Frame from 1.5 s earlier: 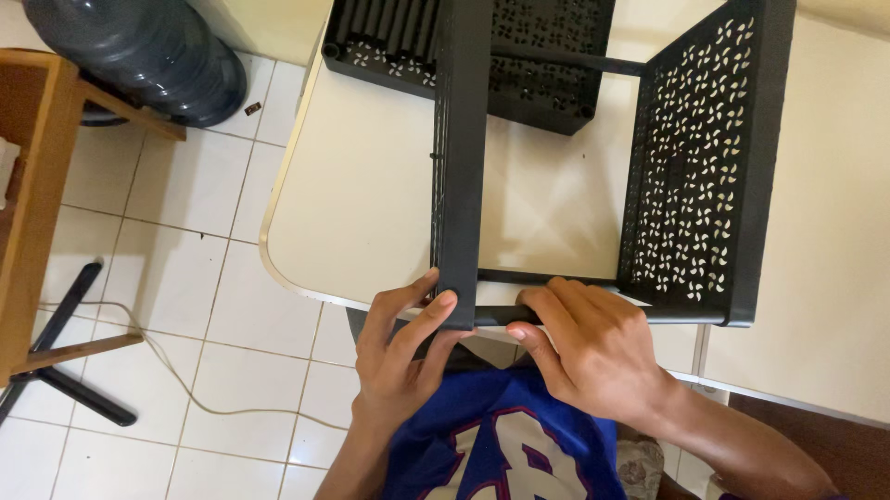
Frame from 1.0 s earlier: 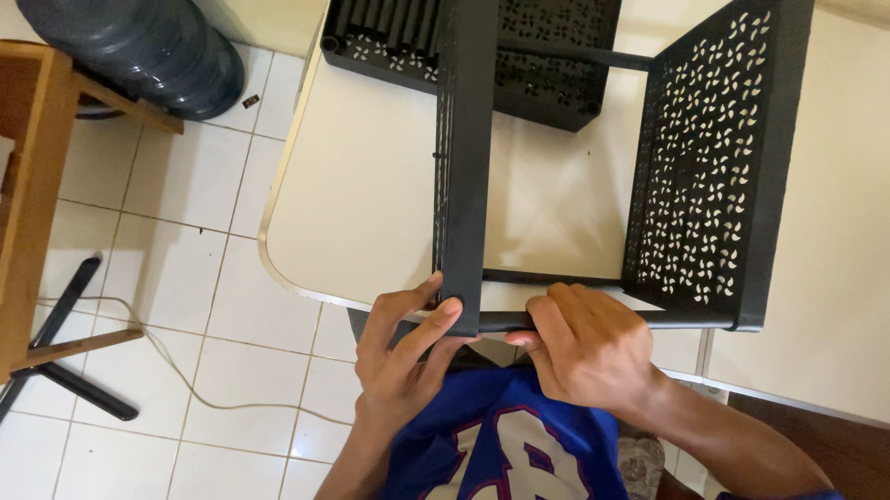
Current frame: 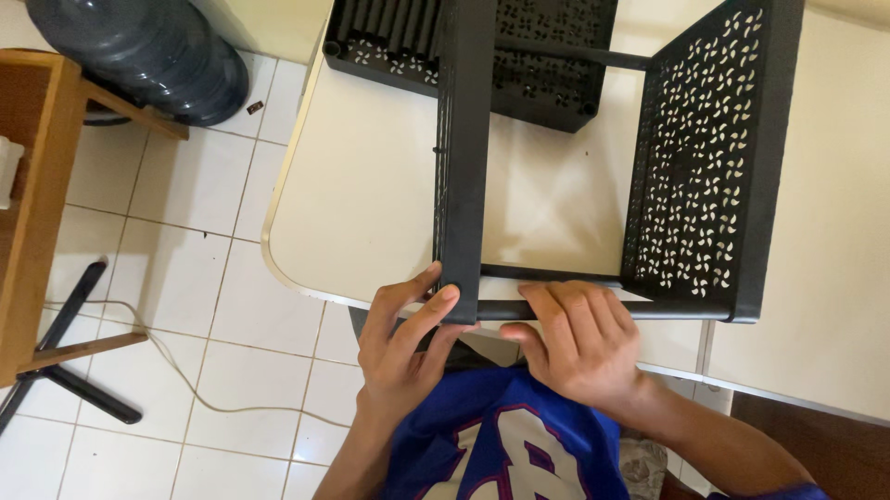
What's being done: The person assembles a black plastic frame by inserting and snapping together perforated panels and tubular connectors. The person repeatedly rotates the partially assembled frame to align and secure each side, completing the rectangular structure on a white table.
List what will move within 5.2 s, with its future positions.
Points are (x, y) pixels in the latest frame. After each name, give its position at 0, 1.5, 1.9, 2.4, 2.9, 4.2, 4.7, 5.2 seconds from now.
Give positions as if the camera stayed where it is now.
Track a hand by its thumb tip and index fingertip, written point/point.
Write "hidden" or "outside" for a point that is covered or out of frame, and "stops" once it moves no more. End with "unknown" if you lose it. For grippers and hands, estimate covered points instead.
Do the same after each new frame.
right hand: (502, 322)/(534, 286) (504, 321)/(541, 306) (509, 324)/(549, 323) (504, 318)/(524, 286) (502, 323)/(532, 315) (508, 324)/(535, 320) (512, 320)/(532, 289) (507, 328)/(534, 319)

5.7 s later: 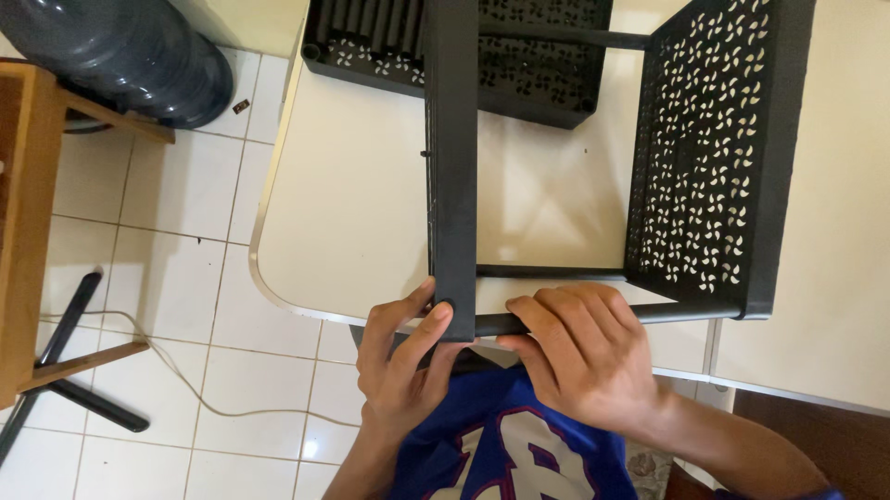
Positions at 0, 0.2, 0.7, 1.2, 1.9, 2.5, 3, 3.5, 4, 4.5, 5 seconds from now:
right hand: (506, 336)/(524, 306) (498, 327)/(519, 299) (509, 327)/(526, 322) (506, 329)/(524, 298) (506, 336)/(530, 328) (503, 329)/(526, 299) (504, 332)/(530, 324) (503, 340)/(521, 307) (500, 333)/(528, 316) (505, 340)/(524, 308) (506, 328)/(534, 301)

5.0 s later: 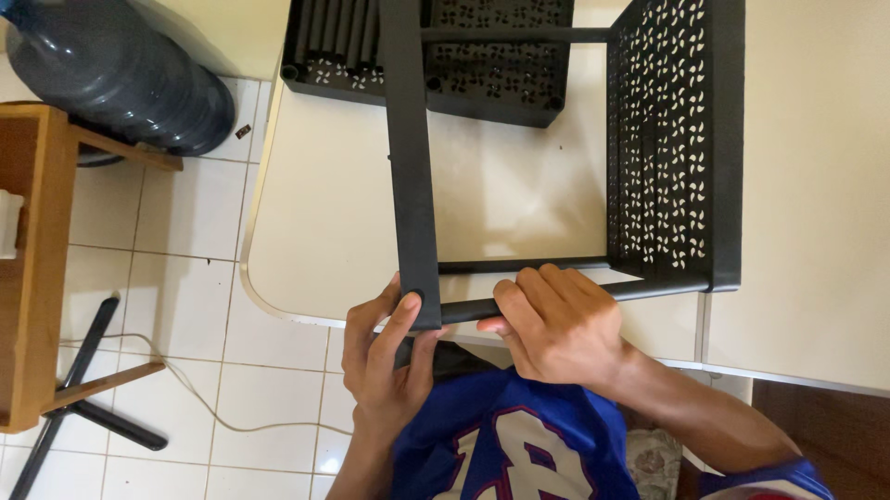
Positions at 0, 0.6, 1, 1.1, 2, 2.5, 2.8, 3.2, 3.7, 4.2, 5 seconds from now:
black plastic rack frame with perforated panels and tubes: (551, 150) (550, 146) (530, 155) (530, 155) (541, 156) (532, 160) (535, 156) (527, 157) (532, 160) (515, 157) (534, 154)
left hand: (438, 320)/(414, 297) (520, 329)/(535, 311) (615, 322)/(635, 294) (621, 313)/(640, 282) (650, 322)/(632, 288) (645, 317)/(638, 286) (656, 314)/(649, 283) (655, 314)/(647, 285) (669, 312)/(669, 279) (653, 314)/(649, 285) (490, 321)/(473, 306)
right hand: (480, 320)/(507, 293) (589, 305)/(613, 275) (661, 309)/(712, 265) (659, 310)/(708, 269) (657, 318)/(708, 280) (654, 320)/(704, 281) (651, 319)/(700, 279) (651, 319)/(700, 281) (651, 318)/(703, 280) (649, 319)/(697, 280) (578, 317)/(592, 293)

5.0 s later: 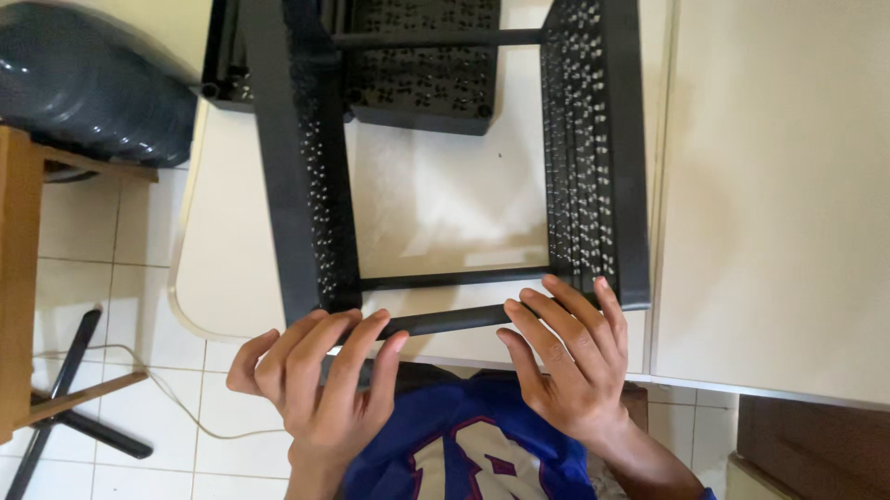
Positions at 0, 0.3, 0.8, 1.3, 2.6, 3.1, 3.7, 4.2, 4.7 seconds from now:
black plastic rack frame with perforated panels and tubes: (448, 160) (447, 166) (438, 166) (439, 165) (441, 164) (446, 162) (439, 161) (454, 161) (445, 136)
left hand: (404, 334)/(380, 320) (340, 347)/(305, 316) (346, 343)/(312, 321) (352, 345)/(313, 326) (356, 344)/(317, 327) (360, 346)/(319, 329) (359, 339)/(319, 325) (364, 340)/(329, 330) (356, 320)/(277, 295)
right hand: (506, 327)/(513, 304) (420, 335)/(416, 309) (351, 347)/(367, 310) (356, 341)/(373, 333) (360, 346)/(368, 315) (366, 341)/(377, 316) (358, 340)/(364, 309) (366, 342)/(388, 318) (454, 310)/(458, 288)

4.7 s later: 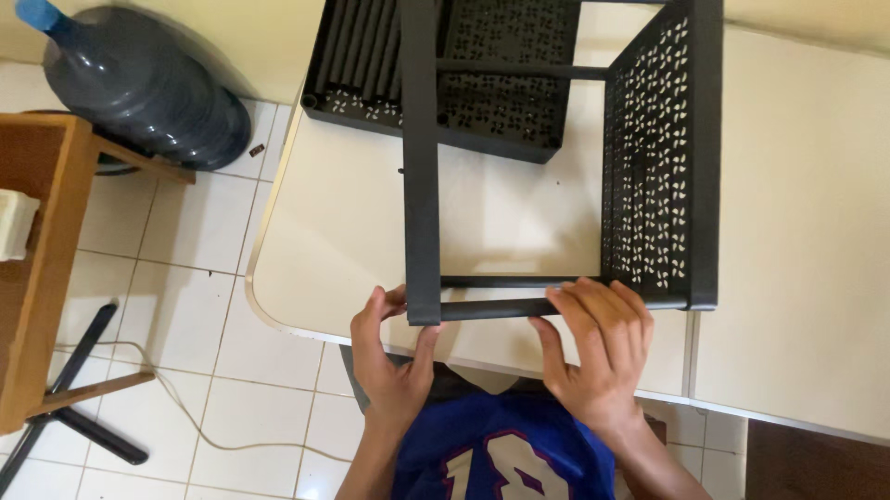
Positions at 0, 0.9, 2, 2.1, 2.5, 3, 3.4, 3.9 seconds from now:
black plastic rack frame with perforated panels and tubes: (549, 160) (552, 156) (662, 327) (656, 319) (609, 294) (610, 308) (600, 289) (588, 264)
left hand: (436, 320)/(378, 288) (433, 306)/(407, 285) (369, 360)/(311, 258) (353, 381)/(322, 260) (348, 329)/(333, 229) (419, 369)/(402, 311) (445, 344)/(399, 306) (417, 335)/(368, 326)
right hand: (537, 314)/(554, 291) (644, 293)/(658, 282) outside outside (841, 208)/(872, 141) (767, 266)/(852, 200) (716, 316)/(739, 264) (549, 336)/(549, 295)

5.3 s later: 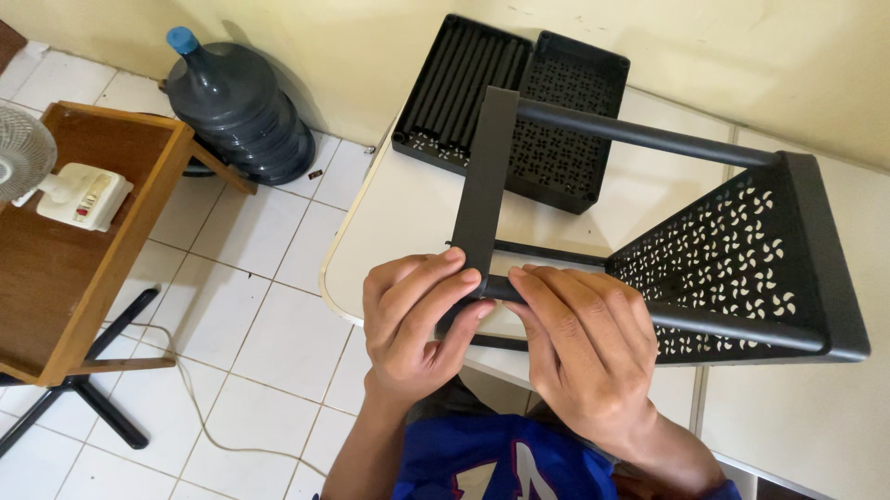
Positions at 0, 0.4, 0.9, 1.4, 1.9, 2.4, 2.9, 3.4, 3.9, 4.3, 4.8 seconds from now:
left hand: (491, 297)/(470, 274) (490, 299)/(468, 277) (491, 302)/(472, 282) (468, 294)/(461, 256) (475, 293)/(472, 270) (469, 300)/(470, 268) stops
right hand: (513, 299)/(525, 269) (515, 297)/(527, 266) (514, 295)/(528, 267) (522, 292)/(544, 260) (524, 290)/(537, 266) (524, 307)/(539, 271) (523, 288)/(541, 270) (514, 301)/(539, 267) (513, 288)/(532, 263) (515, 295)/(530, 277) (510, 286)/(535, 259)

